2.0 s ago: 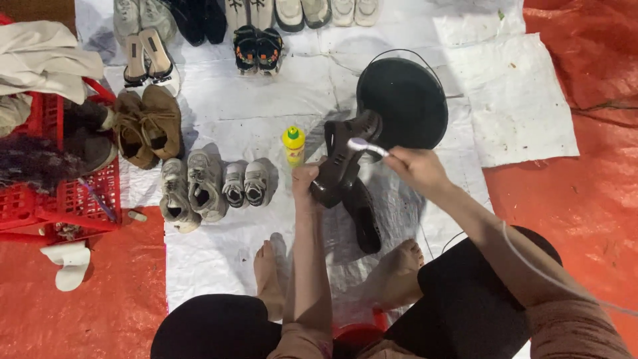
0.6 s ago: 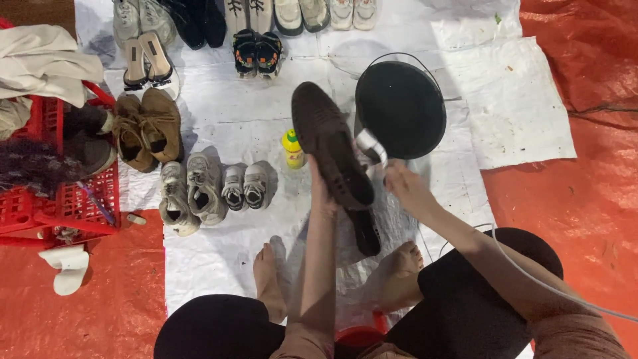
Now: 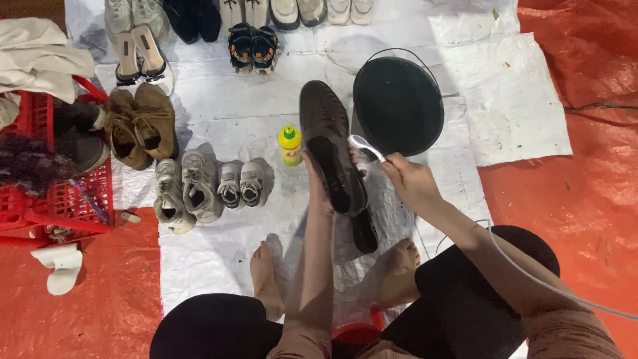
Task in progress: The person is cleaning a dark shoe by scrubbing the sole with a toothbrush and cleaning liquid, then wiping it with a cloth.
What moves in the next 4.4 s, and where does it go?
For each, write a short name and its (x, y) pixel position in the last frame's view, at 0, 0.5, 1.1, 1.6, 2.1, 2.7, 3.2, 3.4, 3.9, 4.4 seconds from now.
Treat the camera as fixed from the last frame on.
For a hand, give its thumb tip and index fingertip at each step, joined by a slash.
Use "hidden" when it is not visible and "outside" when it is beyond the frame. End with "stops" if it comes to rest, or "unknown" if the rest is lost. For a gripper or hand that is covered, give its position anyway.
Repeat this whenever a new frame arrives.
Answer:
dark brown perforated shoe: (330, 147) (331, 152) (316, 137) (321, 140) (319, 141) (320, 139) (329, 142) (306, 144) stops
white toothbrush: (371, 150) (358, 170) (366, 163) (362, 188) (370, 176) (364, 155) (364, 159) (352, 176) (349, 182) (343, 189)
left hand: (306, 150)/(349, 145) (303, 149)/(346, 153) (289, 140)/(312, 138) (306, 138)/(324, 141) (309, 157)/(308, 151) (307, 141)/(307, 143) (308, 138)/(313, 144) (283, 138)/(303, 145) (285, 142)/(305, 138) (281, 134)/(301, 141)
right hand: (385, 163)/(388, 167) (379, 178)/(381, 173) (389, 175)/(389, 170) (377, 198)/(377, 194) (398, 189)/(393, 181) (393, 170)/(389, 164) (383, 174)/(382, 169) (374, 184)/(378, 182) (366, 188)/(381, 192) (360, 195)/(374, 200)

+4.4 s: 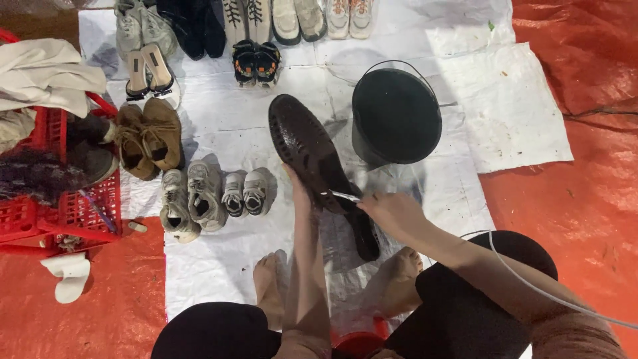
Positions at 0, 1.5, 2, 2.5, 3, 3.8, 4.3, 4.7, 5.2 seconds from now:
dark brown perforated shoe: (310, 152) (329, 151) (325, 151) (329, 152) (316, 149) (293, 151) (315, 168) (326, 211) (326, 215)
white toothbrush: (345, 196) (353, 167) (353, 171) (352, 170) (349, 177) (343, 184) (373, 184) (388, 134) (375, 149)
left hand: (283, 144)/(303, 150) (307, 140)/(323, 148) (302, 140)/(323, 152) (307, 140)/(327, 149) (290, 145)/(312, 155) (268, 156)/(290, 137) (300, 158)/(304, 167) (324, 199)/(314, 210) (316, 208)/(308, 210)
right hand: (362, 202)/(375, 207) (364, 172)/(373, 180) (365, 180)/(371, 184) (362, 178)/(368, 179) (379, 194)/(373, 192) (378, 191)/(380, 197) (402, 197)/(394, 188) (401, 161)/(399, 152) (390, 173)/(387, 163)

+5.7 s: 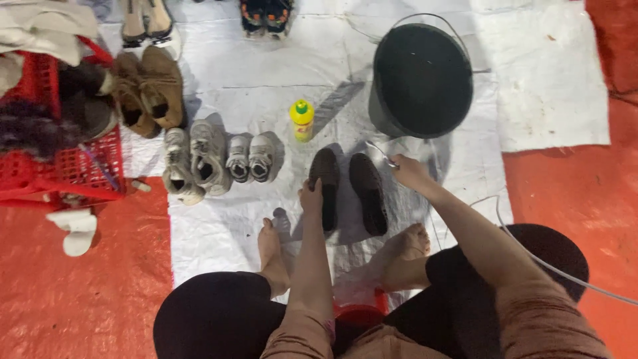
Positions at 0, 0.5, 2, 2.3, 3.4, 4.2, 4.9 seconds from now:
dark brown perforated shoe: (325, 187) (321, 189) (357, 167) (401, 164) (381, 172) (399, 138) (355, 141)
white toothbrush: (383, 155) (384, 174) (401, 186) stops
dark checkered cloth: (36, 130) (36, 130) (341, 119) (397, 101) (340, 144) (353, 155) (392, 156)
left hand: (319, 178)/(308, 180) (202, 115)/(179, 115) (312, 96)/(311, 83) (392, 110)/(374, 89) (320, 117)/(304, 126) (345, 155)/(336, 152) (359, 159)/(329, 125)
right hand: (393, 168)/(392, 160) (394, 179)/(394, 167) (375, 175)/(376, 162) (413, 149)/(417, 147) (398, 168)/(389, 144) (431, 139)/(424, 118) (388, 148)/(391, 129)

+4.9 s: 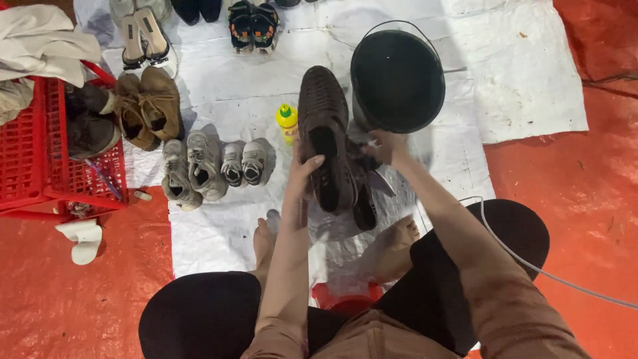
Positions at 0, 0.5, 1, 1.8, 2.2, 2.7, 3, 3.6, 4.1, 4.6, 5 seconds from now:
dark brown perforated shoe: (326, 138) (322, 145) (338, 149) (349, 179) (365, 168) (331, 141) (322, 135) (326, 141) (328, 137) (337, 142) (338, 138)
dark checkered cloth: (363, 150) (384, 110) (370, 103) (514, 108) (428, 100) (365, 161) (375, 133) (370, 153) (352, 142) (377, 207) (367, 164)
left hand: (327, 152)/(302, 124) (327, 171)/(326, 135) (332, 153)/(315, 122) (332, 184)/(343, 173) (366, 183)/(347, 137) (334, 149)/(303, 121) (312, 139)/(288, 117) (302, 137)/(326, 129) (305, 132)/(334, 132) (321, 143)/(321, 139) (322, 137)/(322, 136)
right hand: (364, 145)/(366, 127) (379, 120)/(387, 115) (368, 119)/(371, 99) (583, 91)/(547, 75) (447, 84)/(467, 66) (360, 165)/(367, 148) (377, 135)/(390, 114) (362, 160)/(372, 145) (360, 150)/(360, 137) (354, 201)/(355, 190) (365, 152)/(371, 137)

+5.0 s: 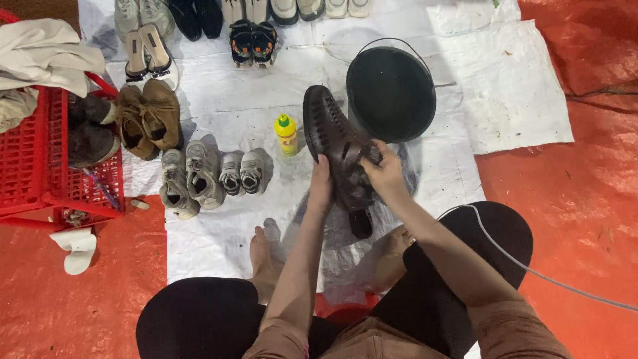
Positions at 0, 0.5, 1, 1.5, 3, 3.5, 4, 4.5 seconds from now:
dark brown perforated shoe: (335, 146) (324, 141) (330, 148) (342, 154) (385, 158) (353, 165) (314, 207) (308, 201)
dark checkered cloth: (363, 172) (362, 161) hidden hidden (383, 120) (383, 134) (384, 147) (358, 154)
left hand: (320, 144)/(320, 144) (310, 133)/(315, 139) (318, 138)/(318, 141) (334, 143)/(325, 141) (373, 166)/(368, 144) (329, 150)/(337, 163) (323, 201)/(296, 201) (331, 160)/(319, 152)
right hand: (361, 159)/(366, 145) (363, 176)/(353, 155) (355, 167)/(349, 149) (349, 165)/(344, 146) (400, 104)/(405, 99) (372, 133)/(382, 122) (379, 125)/(391, 117) (360, 130)/(370, 130)

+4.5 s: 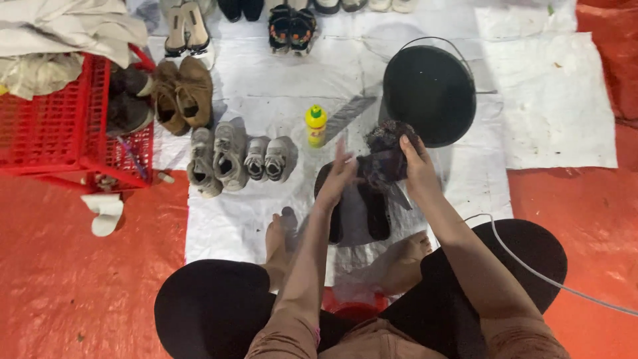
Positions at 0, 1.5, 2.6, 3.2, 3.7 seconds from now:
dark brown perforated shoe: (329, 201) (329, 201) (329, 191) (329, 193) (319, 191)
white toothbrush: (402, 198) hidden (376, 172) (386, 182) (385, 181)
dark checkered cloth: (387, 155) (67, 82) stops
left hand: (360, 158)/(348, 148) (355, 181)/(354, 184) (345, 199)/(342, 203) (324, 211)/(316, 202) (316, 209)/(316, 202)
right hand: (398, 131)/(406, 132) (395, 197)/(400, 194) (364, 186)/(379, 174) (381, 192)/(387, 187) (381, 193)/(387, 185)

